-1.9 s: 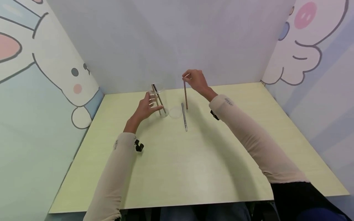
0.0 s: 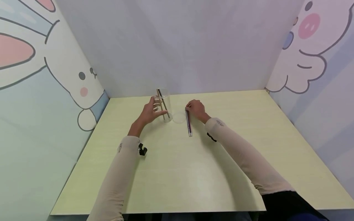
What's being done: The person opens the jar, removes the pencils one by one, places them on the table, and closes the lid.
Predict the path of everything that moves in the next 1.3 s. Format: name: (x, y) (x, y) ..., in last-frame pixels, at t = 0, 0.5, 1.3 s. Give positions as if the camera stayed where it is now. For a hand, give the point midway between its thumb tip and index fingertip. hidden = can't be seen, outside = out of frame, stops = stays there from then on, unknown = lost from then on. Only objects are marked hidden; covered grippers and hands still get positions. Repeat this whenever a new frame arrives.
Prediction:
right hand: (186, 107) (186, 108) (184, 94)

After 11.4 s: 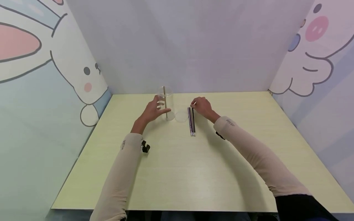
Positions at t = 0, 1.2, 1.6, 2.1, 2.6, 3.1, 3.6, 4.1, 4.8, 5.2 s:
right hand: (192, 105) (190, 108) (190, 108) (192, 106) (191, 97) (183, 89) (176, 84) (168, 84) (163, 88) (164, 89)

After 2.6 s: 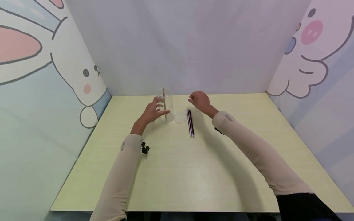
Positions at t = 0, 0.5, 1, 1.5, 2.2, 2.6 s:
right hand: (189, 98) (182, 90) (175, 85) (166, 86) (162, 90) (163, 90)

